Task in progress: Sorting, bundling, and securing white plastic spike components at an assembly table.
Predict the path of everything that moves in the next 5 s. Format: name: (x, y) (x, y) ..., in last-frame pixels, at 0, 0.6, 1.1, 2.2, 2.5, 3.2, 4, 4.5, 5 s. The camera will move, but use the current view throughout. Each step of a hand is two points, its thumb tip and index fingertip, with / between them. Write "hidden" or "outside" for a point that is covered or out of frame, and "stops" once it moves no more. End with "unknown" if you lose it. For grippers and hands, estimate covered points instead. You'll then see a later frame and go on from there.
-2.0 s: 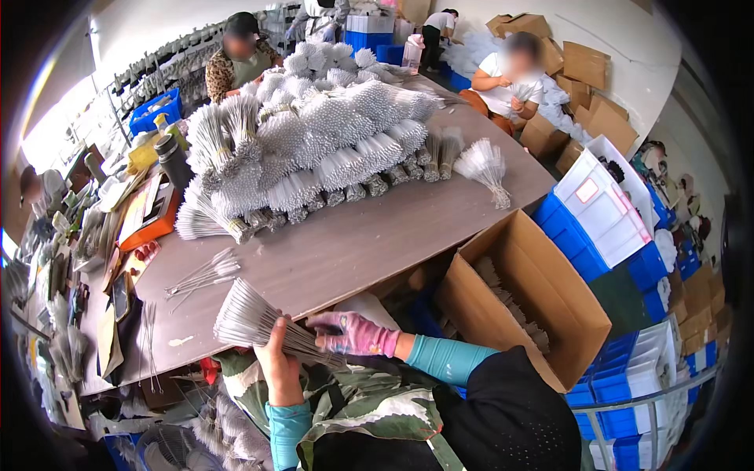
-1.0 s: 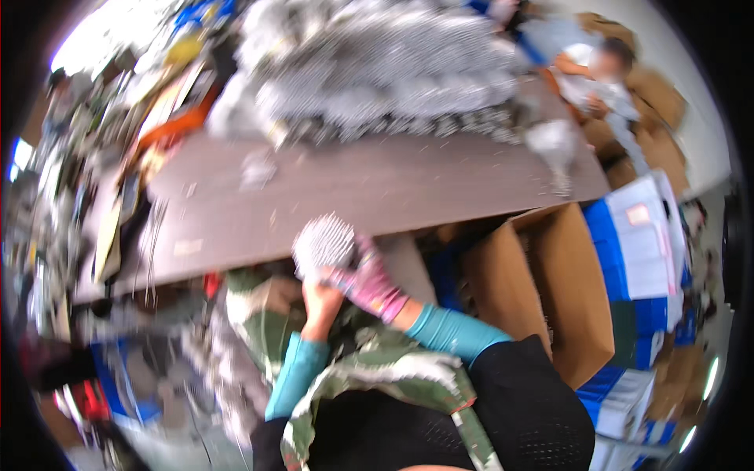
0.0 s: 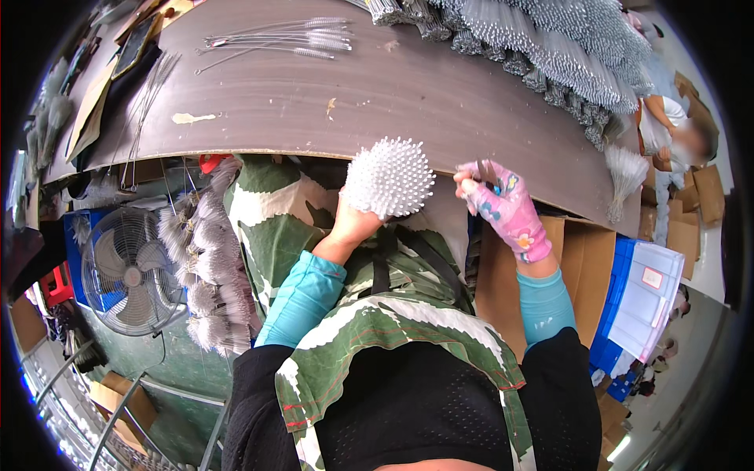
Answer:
bundle of white wire-stem brushes: (389, 180) (390, 177) (405, 185) (395, 183) (395, 183) (394, 184) (403, 180) (388, 181) (388, 190)
small blue-handled thread snips: (483, 177) (448, 149) (460, 79) (466, 184) (458, 188) (448, 183) (447, 201) (428, 211) (460, 213)
left hand: (399, 200)/(398, 173) (412, 219)/(406, 175) (413, 219)/(405, 185) (408, 226)/(403, 177) (408, 227)/(403, 177) (407, 228)/(402, 179) (407, 229)/(410, 179) (402, 201)/(393, 176) (389, 199)/(389, 186)
right hand: (466, 186)/(456, 177) (434, 137)/(430, 133) (454, 46)/(443, 54) (469, 165)/(456, 190) (457, 181)/(463, 197) (450, 182)/(475, 182) (403, 219)/(432, 158) (401, 219)/(439, 165) (465, 207)/(445, 208)

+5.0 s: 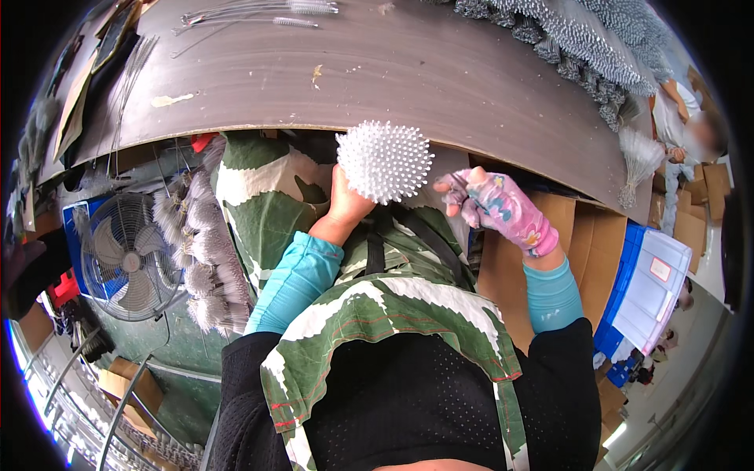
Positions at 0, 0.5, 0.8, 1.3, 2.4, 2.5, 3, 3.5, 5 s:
small blue-handled thread snips: (461, 188) (455, 168) (446, 163) (442, 163) (437, 151) (437, 148) (441, 151) (450, 151) hidden
right hand: (466, 182)/(444, 182) (457, 163)/(460, 182) (448, 160)/(464, 182) (442, 158)/(462, 178) (439, 154)/(462, 152) (441, 155)/(462, 150) (451, 155)/(468, 152) (455, 160)/(479, 154) (374, 199)/(420, 138)

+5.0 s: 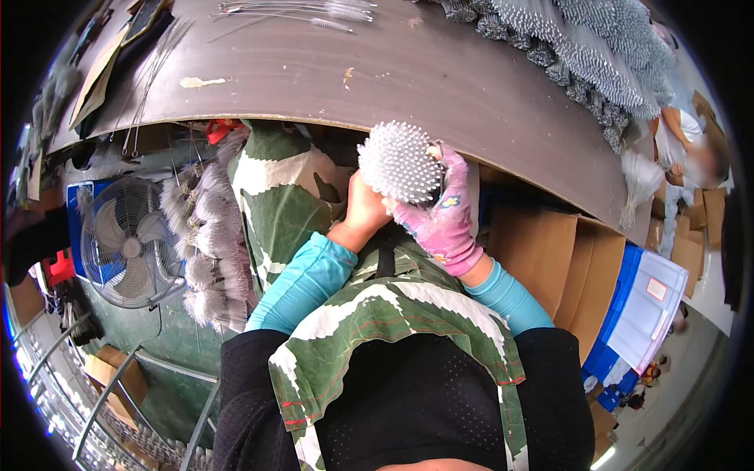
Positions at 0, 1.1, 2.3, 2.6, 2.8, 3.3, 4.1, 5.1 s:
bundle of white wire-stem brushes: (401, 164) (396, 165) (404, 169) (418, 167) (420, 157) (406, 163) (411, 166) (416, 170)
small blue-handled thread snips: hidden (482, 171) (458, 189) (479, 164) (464, 177) (445, 186) (474, 193) hidden
left hand: (411, 185)/(405, 156) (399, 179)/(400, 162) (403, 180)/(400, 161) (419, 188)/(420, 159) (419, 206)/(424, 165) (412, 184)/(408, 160) (406, 183)/(406, 167) (415, 182)/(416, 162)
right hand: (391, 200)/(439, 146) (478, 153)/(457, 170) (463, 178)/(459, 204) (456, 201)/(453, 146) (420, 202)/(444, 132) (405, 196)/(445, 138) (481, 177)/(460, 204) (601, 422)/(570, 439)

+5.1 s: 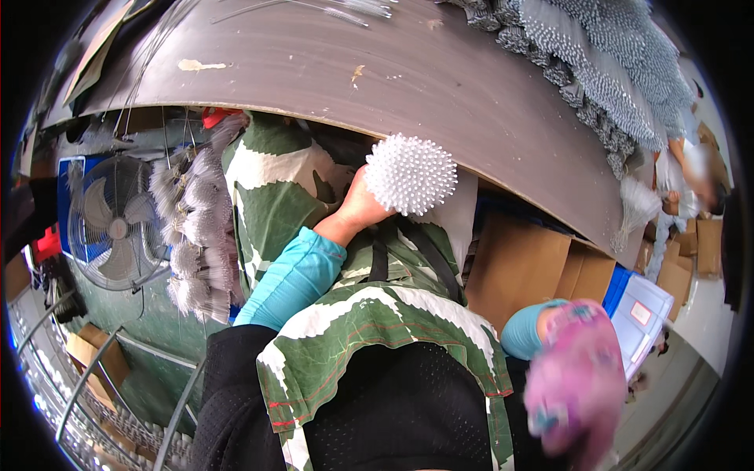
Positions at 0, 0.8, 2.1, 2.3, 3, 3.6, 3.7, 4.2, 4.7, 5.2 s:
bundle of white wire-stem brushes: (411, 175) (411, 171) (112, 255) (110, 266) (237, 227) (401, 204) (426, 204) (465, 226) (456, 225) (472, 239)
small blue-handled thread snips: hidden hidden hidden hidden hidden (532, 202) (557, 208) (568, 229) (574, 267) (566, 233)
left hand: (410, 188)/(412, 167) (412, 193)/(409, 163) (155, 231)/(120, 200) (166, 239)/(128, 202) (234, 227)/(232, 173) (412, 206)/(420, 174) (437, 208)/(448, 181) (470, 231)/(482, 209) (468, 227)/(475, 208) (481, 245)/(488, 221)
right hand: (579, 440)/(550, 454) (611, 371)/(598, 377) (90, 176)/(54, 136) (83, 215)/(63, 171) (248, 147)/(234, 133) (496, 203)/(495, 163) (515, 207)/(521, 173) (538, 215)/(546, 198) (537, 255)/(553, 259) (530, 222)/(544, 211)

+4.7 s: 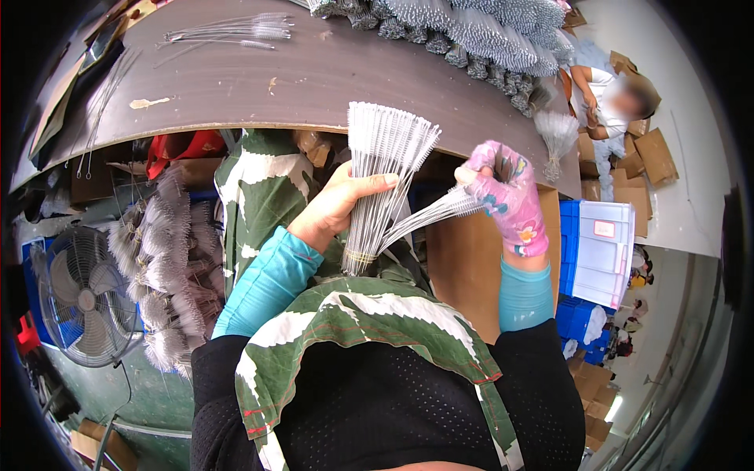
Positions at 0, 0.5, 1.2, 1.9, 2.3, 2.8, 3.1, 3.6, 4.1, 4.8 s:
bundle of white wire-stem brushes: (384, 179) (402, 187) (442, 193) (424, 201) (427, 202) (425, 201) (426, 200) (420, 201) (421, 201) (427, 203)
small blue-handled thread snips: (501, 172) (481, 148) (493, 151) (504, 154) (497, 155) (493, 153) (498, 158) (493, 160) (508, 170) (467, 134)
left hand: (396, 180)/(400, 167) (412, 190)/(414, 173) (454, 201)/(454, 177) (426, 199)/(433, 191) (432, 204)/(439, 190) (429, 206)/(432, 197) (430, 206)/(434, 198) (423, 208)/(435, 187) (420, 203)/(429, 192) (441, 212)/(443, 190)
right hand: (462, 175)/(479, 174) (444, 150)/(454, 138) (507, 76)/(496, 77) (473, 166)/(468, 139) (467, 173)/(465, 148) (465, 174)/(462, 152) (469, 178)/(467, 159) (466, 186)/(457, 152) (482, 198)/(491, 179) (443, 155)/(437, 133)

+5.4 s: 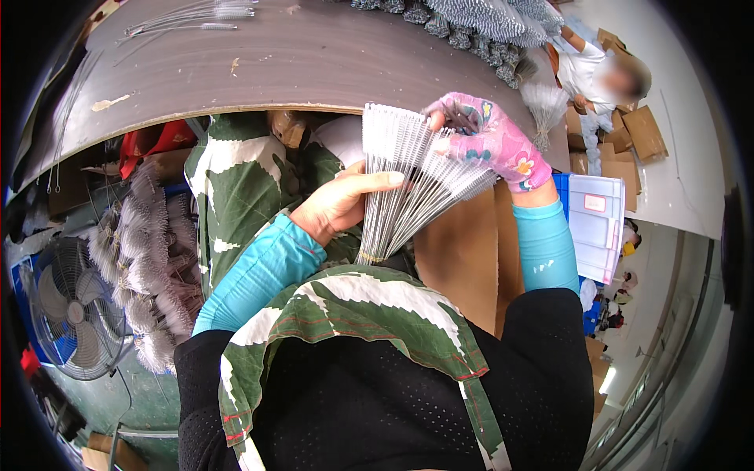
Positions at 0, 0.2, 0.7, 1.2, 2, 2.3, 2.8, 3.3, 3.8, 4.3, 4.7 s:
bundle of white wire-stem brushes: (404, 180) (403, 178) (404, 179) (408, 180) (411, 181) (415, 175) (412, 172) (417, 177) (417, 177) (419, 180) (421, 182)
small blue-handled thread snips: (464, 121) (467, 120) (460, 120) (476, 128) (481, 125) (499, 103) (479, 138) (477, 141) (474, 145) (476, 144) (479, 155)
left hand: (402, 177)/(415, 164) (401, 178)/(414, 163) (409, 185)/(416, 165) (414, 188)/(420, 167) (422, 191)/(425, 169) (425, 184)/(431, 163) (418, 184)/(422, 161) (422, 191)/(427, 163) (424, 189)/(428, 165) (425, 192)/(432, 171) (426, 196)/(432, 175)
right hand: (445, 152)/(426, 114) (443, 145)/(429, 111) (441, 147)/(434, 120) (450, 153)/(450, 130) (461, 141)/(451, 117) (511, 85)/(479, 98) (490, 135)/(488, 145) (490, 147)/(504, 156) (487, 147)/(500, 149) (476, 139)/(491, 143) (475, 147)/(493, 150)

